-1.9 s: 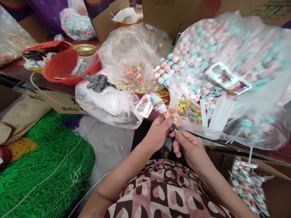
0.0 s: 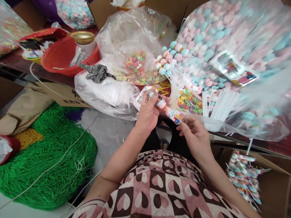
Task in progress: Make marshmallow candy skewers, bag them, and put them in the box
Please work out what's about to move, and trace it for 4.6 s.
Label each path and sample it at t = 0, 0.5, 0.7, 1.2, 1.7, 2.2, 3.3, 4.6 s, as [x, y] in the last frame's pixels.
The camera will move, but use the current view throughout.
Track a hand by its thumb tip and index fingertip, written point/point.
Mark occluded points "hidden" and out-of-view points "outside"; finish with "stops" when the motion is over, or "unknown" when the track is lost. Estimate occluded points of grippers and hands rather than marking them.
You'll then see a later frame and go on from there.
wrapped marshmallow skewer: [164, 107] [163, 111] [165, 113] [165, 117] [167, 121] [169, 121] [159, 111] [168, 102]
left hand: [159, 90]/[157, 89] [161, 92]/[157, 92] [162, 93]/[158, 94] [164, 95]/[161, 99] [165, 101]/[162, 104] [170, 102]/[166, 103] [156, 90]/[153, 89] [180, 110]/[177, 117]
right hand: [180, 122]/[180, 119] [175, 123]/[175, 116] [176, 123]/[174, 118] [169, 128]/[167, 118] [170, 124]/[172, 119] [170, 129]/[169, 123] [176, 130]/[170, 127] [173, 127]/[171, 135]

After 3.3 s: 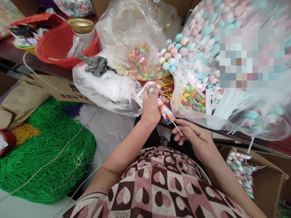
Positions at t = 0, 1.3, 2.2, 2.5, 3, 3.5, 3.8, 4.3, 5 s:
wrapped marshmallow skewer: [162, 108] [172, 98] [190, 110] [185, 106] [137, 91] [136, 91] [137, 89] [152, 89] [157, 90]
gold twist tie: hidden hidden hidden hidden [164, 90] [167, 89] [173, 89] [166, 95] [162, 105]
left hand: [159, 85]/[156, 84] [185, 106]/[180, 114] [186, 121]/[182, 123] [180, 116]/[180, 126] [142, 99]/[146, 107] [141, 99]/[145, 107] [143, 98]/[147, 105] [159, 97]/[160, 101] [159, 96]/[162, 107]
right hand: [179, 127]/[172, 124] [176, 124]/[174, 132] [185, 110]/[185, 107] [176, 112]/[178, 107] [167, 93]/[166, 93] [170, 89]/[169, 92] [177, 88]/[176, 90] [169, 94]/[169, 98] [165, 103]/[165, 105]

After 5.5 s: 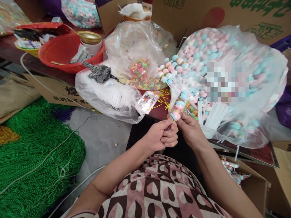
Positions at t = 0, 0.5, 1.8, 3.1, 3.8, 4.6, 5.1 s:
wrapped marshmallow skewer: [179, 108] [180, 108] [171, 106] [176, 106] [167, 118] [251, 183] hidden
gold twist tie: [174, 121] [175, 121] [168, 116] [181, 100] hidden hidden hidden
left hand: [174, 117]/[173, 129] [174, 115]/[175, 125] [167, 109]/[168, 120] [166, 103]/[182, 117] [171, 118]/[174, 117] [206, 153]/[225, 163] unknown
right hand: [174, 117]/[169, 117] [175, 116]/[173, 119] [171, 116]/[169, 117] [181, 103]/[178, 105] [173, 115]/[171, 118] [257, 180]/[250, 178] [237, 173]/[232, 167]

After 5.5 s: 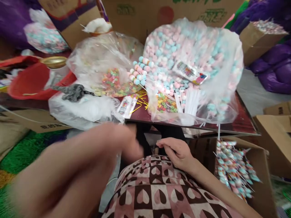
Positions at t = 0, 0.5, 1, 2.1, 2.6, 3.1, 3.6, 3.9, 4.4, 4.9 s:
clear printed candy wrapper: [126, 107] [129, 105] [129, 103] [171, 128] [196, 129] [182, 125] [169, 114] [163, 115] [169, 121] [164, 123]
pastel marshmallow skewer with green rings: hidden hidden hidden hidden hidden [221, 109] [250, 109] [198, 121] [198, 92] [161, 100]
right hand: [166, 145]/[157, 145] [154, 144]/[148, 142] [155, 125]/[150, 126] [182, 124]/[181, 131] [230, 131]/[219, 129] [221, 124]/[216, 123] [255, 136]/[246, 132] [224, 137]/[216, 133] [188, 118]/[188, 119] [172, 115]/[174, 117]

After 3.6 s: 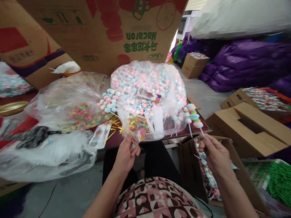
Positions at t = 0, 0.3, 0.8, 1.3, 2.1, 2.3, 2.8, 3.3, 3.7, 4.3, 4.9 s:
clear printed candy wrapper: [138, 137] [133, 139] [140, 142] [138, 146] [117, 145] [117, 141] [129, 144] [122, 150] [119, 143] [125, 148] [119, 147]
pastel marshmallow skewer with green rings: [195, 117] [164, 136] [153, 114] [131, 125] [145, 133] [144, 137] [118, 129] [114, 144] [142, 134] [146, 142] [142, 142]
left hand: [134, 133]/[133, 142] [123, 136]/[125, 143] [130, 141]/[132, 146] [134, 146]/[133, 154] [103, 142]/[110, 149] [105, 142]/[111, 150] [117, 142]/[122, 151] [115, 142]/[119, 153] [107, 143]/[113, 152] [114, 143]/[117, 152] [102, 141]/[117, 138]
right hand: [203, 137]/[200, 134] [182, 146]/[178, 143] [152, 137]/[154, 137] [142, 136]/[144, 137] [158, 146]/[159, 143] [160, 145]/[160, 143] [135, 138]/[137, 139] [132, 145]/[135, 147] [154, 145]/[156, 145] [164, 143]/[164, 143] [159, 147]/[160, 148]

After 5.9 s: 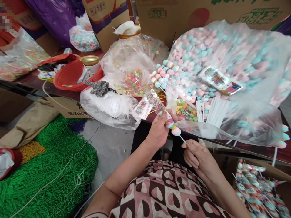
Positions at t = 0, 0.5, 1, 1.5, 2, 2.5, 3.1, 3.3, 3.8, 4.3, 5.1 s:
clear printed candy wrapper: [158, 105] [155, 105] [159, 103] [151, 107] [155, 108] [154, 109] [155, 108] [156, 108] [166, 107] [172, 110] [174, 113]
pastel marshmallow skewer with green rings: [170, 123] [169, 119] [169, 116] [165, 120] [165, 117] [165, 119] [165, 120] [163, 121] [169, 125] [171, 124] [171, 125]
left hand: [168, 110]/[172, 112] [173, 111]/[171, 109] [176, 119]/[174, 109] [169, 112]/[169, 121] [174, 116]/[172, 116] [163, 108]/[165, 110] [166, 114]/[169, 113] [168, 117]/[168, 112] [175, 124]/[178, 121] [176, 126]/[176, 125] [176, 126]/[175, 127]
right hand: [186, 141]/[182, 147] [184, 137]/[180, 137] [182, 136]/[177, 138] [181, 135]/[177, 138] [182, 134]/[178, 134] [183, 135]/[179, 135] [177, 133]/[173, 137] [178, 133]/[174, 132] [176, 123]/[173, 124] [178, 124]/[176, 126] [177, 125]/[173, 125]

